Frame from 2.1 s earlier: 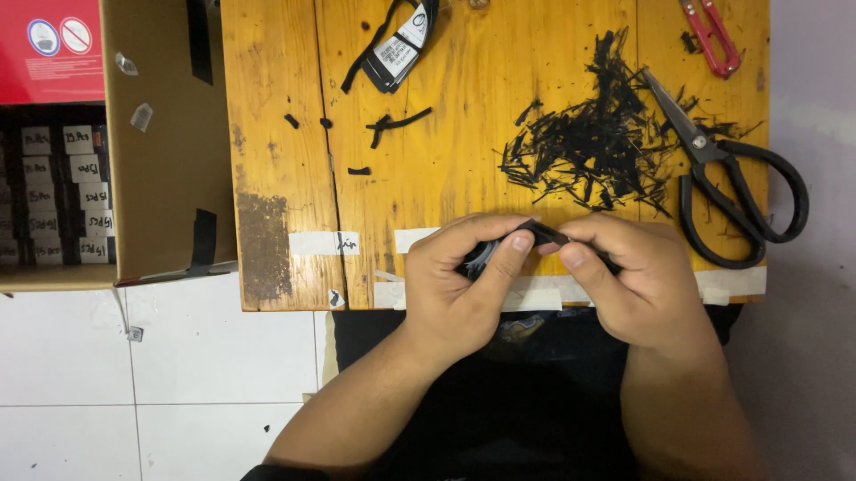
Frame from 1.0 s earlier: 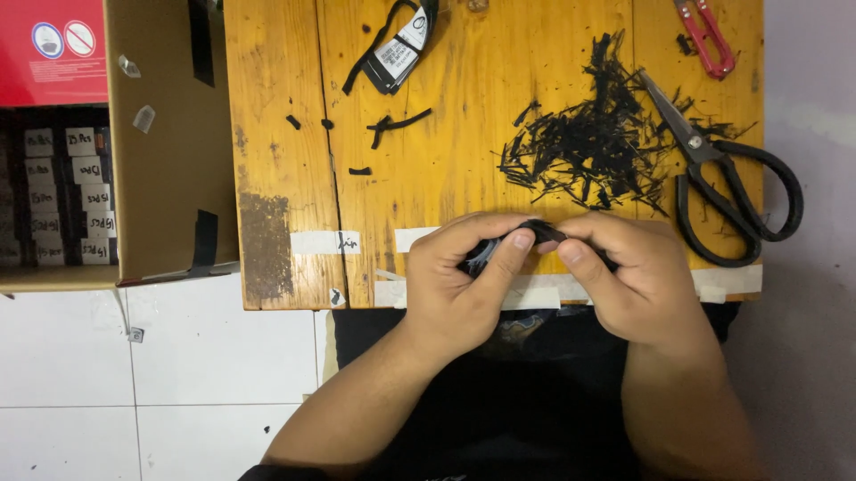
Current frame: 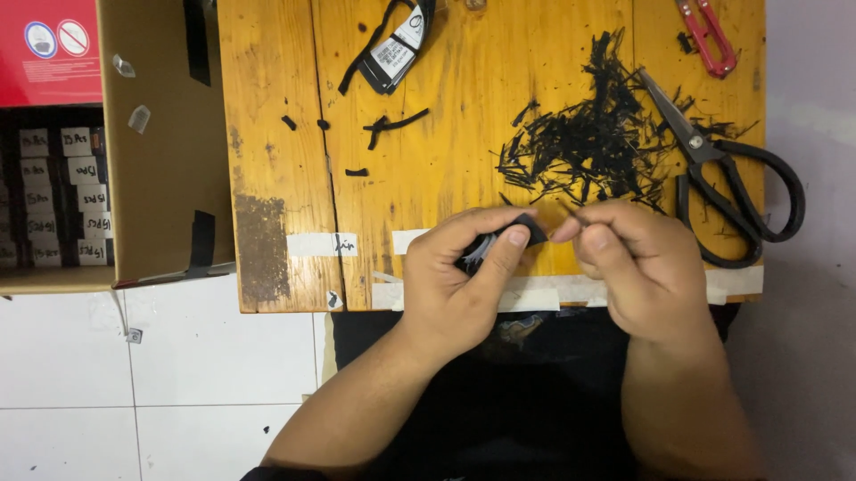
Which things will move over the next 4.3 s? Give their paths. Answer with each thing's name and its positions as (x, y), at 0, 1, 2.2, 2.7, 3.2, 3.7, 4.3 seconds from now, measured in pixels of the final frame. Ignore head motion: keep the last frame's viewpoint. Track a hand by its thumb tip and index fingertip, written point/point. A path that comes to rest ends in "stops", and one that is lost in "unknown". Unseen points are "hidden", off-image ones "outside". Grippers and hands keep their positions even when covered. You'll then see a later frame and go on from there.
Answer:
stack of black fabric labels: (498, 240) (512, 226) (530, 223) (523, 251) (543, 273) (544, 235) (529, 211)
small metal tweezers: (580, 222) (608, 230) (606, 227) (599, 232) (603, 235) (627, 198) (572, 241)
left hand: (523, 233)/(532, 214) (495, 259)/(519, 177) (510, 231)/(492, 183) (519, 244)/(486, 182) (539, 267)/(519, 181) (538, 269)/(523, 203) (511, 231)/(517, 212)
right hand: (590, 232)/(560, 234) (549, 247)/(561, 198) (567, 229)/(579, 235) (561, 247)/(552, 219) (560, 242)/(591, 265) (590, 207)/(603, 233) (573, 241)/(571, 234)

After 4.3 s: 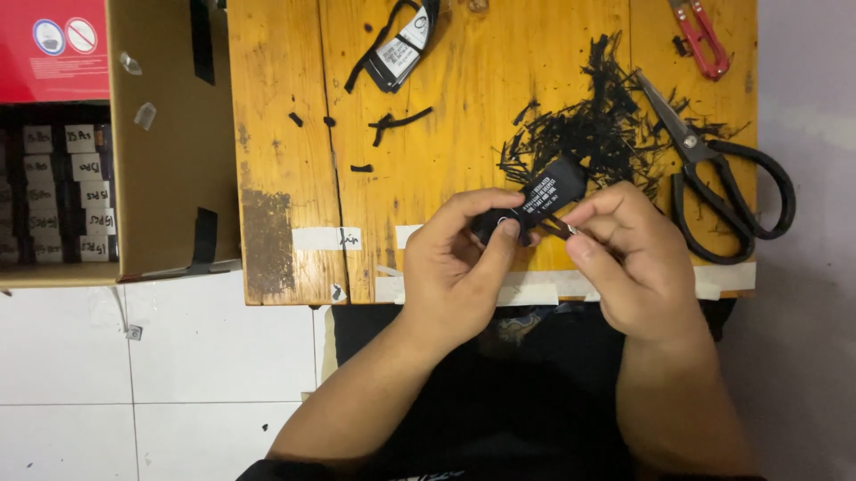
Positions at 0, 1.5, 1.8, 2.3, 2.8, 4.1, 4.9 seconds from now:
stack of black fabric labels: (531, 203) (537, 214) (519, 209) (528, 219) (529, 226) (525, 231) (518, 227)
small metal tweezers: (572, 234) (602, 224) (577, 228) (573, 233) (576, 233) (583, 238) (606, 238)
left hand: (514, 223)/(520, 205) (538, 231)/(534, 194) (531, 227)/(515, 186) (536, 241)/(529, 195) (538, 244)/(540, 208) (540, 259)/(539, 204) (518, 241)/(541, 194)
right hand: (573, 234)/(571, 228) (614, 228)/(567, 227) (574, 222)/(551, 228) (563, 232)/(548, 238) (563, 237)/(544, 238) (569, 237)/(546, 247) (553, 251)/(556, 227)

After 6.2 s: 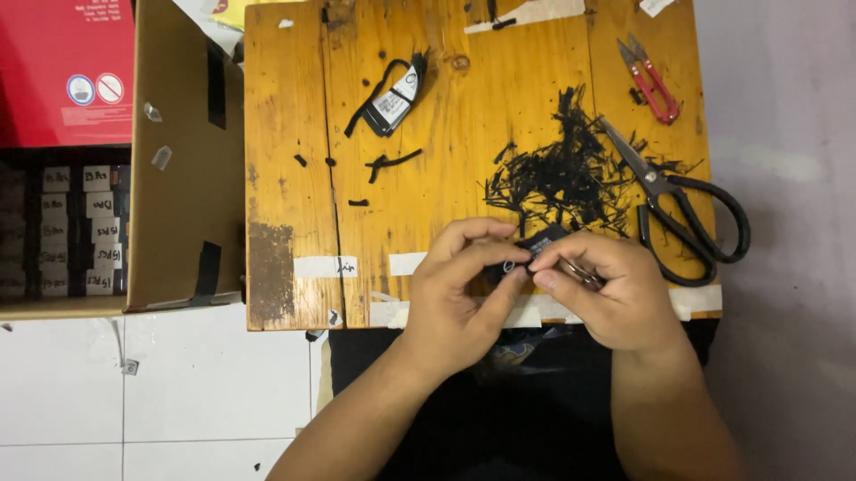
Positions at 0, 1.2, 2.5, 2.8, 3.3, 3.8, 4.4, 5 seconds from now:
stack of black fabric labels: (527, 253) (494, 254) (494, 257) (498, 259) (499, 260) (501, 260) (495, 259) (539, 261)
small metal tweezers: (578, 273) (549, 265) (549, 260) (548, 261) (553, 261) (557, 261) (584, 252) (585, 233)
left hand: (522, 267)/(526, 254) (496, 253)/(503, 235) (499, 267)/(505, 236) (497, 259)/(505, 239) (496, 257)/(508, 240) (496, 260)/(508, 239) (490, 263)/(498, 235) (497, 278)/(503, 264)
right hand: (533, 270)/(531, 262) (535, 264)/(524, 249) (538, 250)/(525, 255) (538, 254)/(524, 256) (547, 254)/(533, 256) (554, 253)/(538, 255) (562, 252)/(544, 254) (561, 244)/(563, 259)

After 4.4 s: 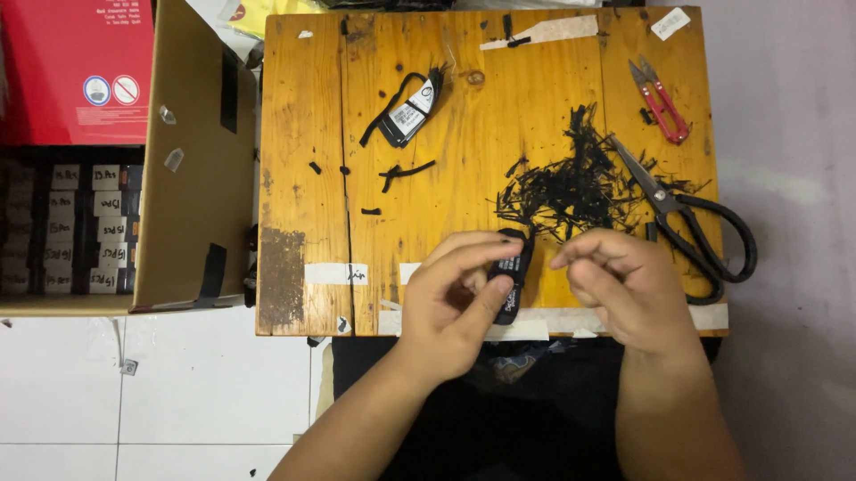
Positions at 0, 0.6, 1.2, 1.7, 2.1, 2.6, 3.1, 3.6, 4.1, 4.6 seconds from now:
stack of black fabric labels: (510, 273) (550, 275) (535, 269) (534, 268) (524, 268) (534, 274) (487, 251) (478, 255) (480, 261) (481, 263)
small metal tweezers: (595, 267) (597, 249) (591, 259) (588, 251) (581, 257) (583, 263) (562, 255) (547, 265) (540, 271) (541, 272)
left hand: (504, 276)/(513, 249) (511, 291)/(518, 278) (554, 289)/(527, 242) (545, 280)/(536, 263) (538, 283)/(534, 274) (552, 307)/(562, 300) (504, 255)/(523, 266) (491, 250)/(511, 261) (505, 256)/(518, 262) (506, 256)/(518, 265)
right hand: (574, 266)/(555, 268) (572, 259)/(573, 274) (562, 254)/(567, 275) (569, 254)/(583, 301) (556, 252)/(571, 300) (559, 259)/(556, 273) (579, 271)/(543, 269) (557, 275)/(527, 272) (549, 274)/(525, 279) (543, 274)/(531, 289)

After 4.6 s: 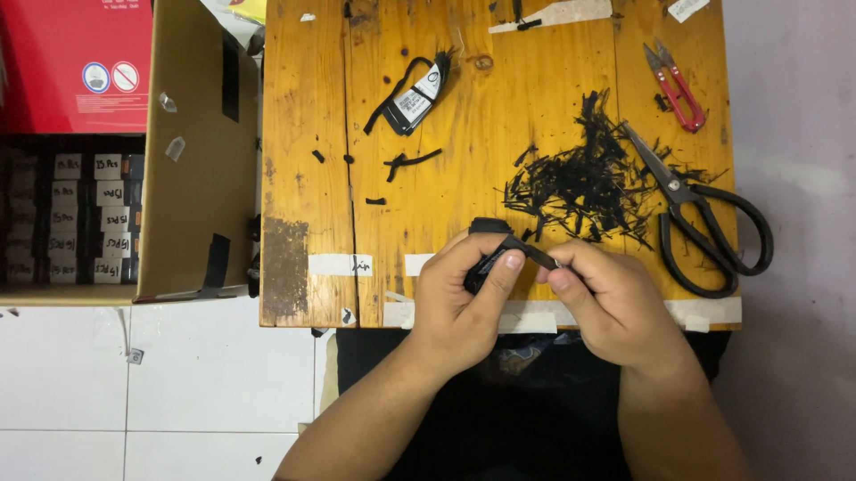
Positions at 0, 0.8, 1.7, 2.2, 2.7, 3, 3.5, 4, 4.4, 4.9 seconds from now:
left hand: (515, 247)/(528, 256) (512, 246)/(525, 255) (508, 247)/(521, 255) (507, 249)/(523, 253) (502, 246)/(521, 251) (498, 248)/(517, 253) (501, 249)/(514, 254) (505, 250)/(519, 259) (505, 249)/(518, 257) (498, 248)/(515, 256)

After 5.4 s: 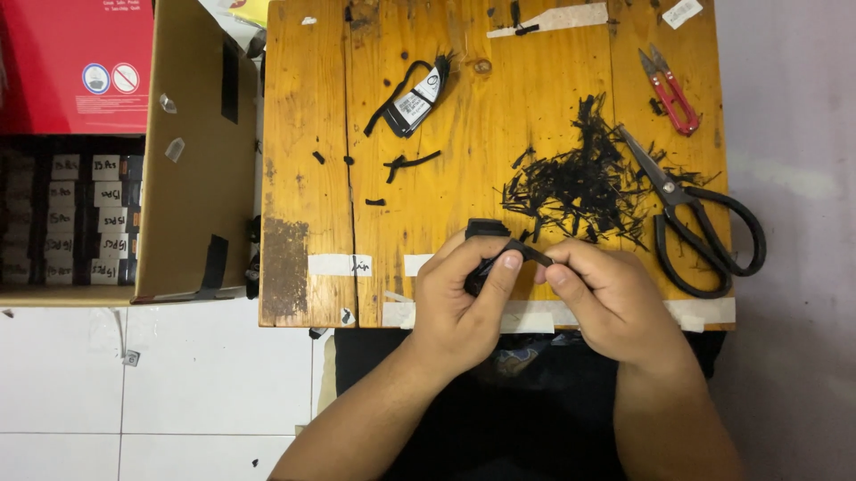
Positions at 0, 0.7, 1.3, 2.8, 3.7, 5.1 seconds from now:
small metal tweezers: (546, 261) (546, 261) (550, 261) (552, 262) (554, 264) (603, 251)
left hand: (506, 247)/(524, 259) (501, 246)/(521, 254) (514, 249)/(534, 261) (518, 252)/(541, 263) (518, 250)/(540, 258) (515, 261)/(541, 271)
right hand: (553, 262)/(537, 286) (552, 260)/(537, 288) (554, 257)/(539, 285) (557, 255)/(538, 281) (563, 262)/(540, 287) (568, 250)/(562, 242)

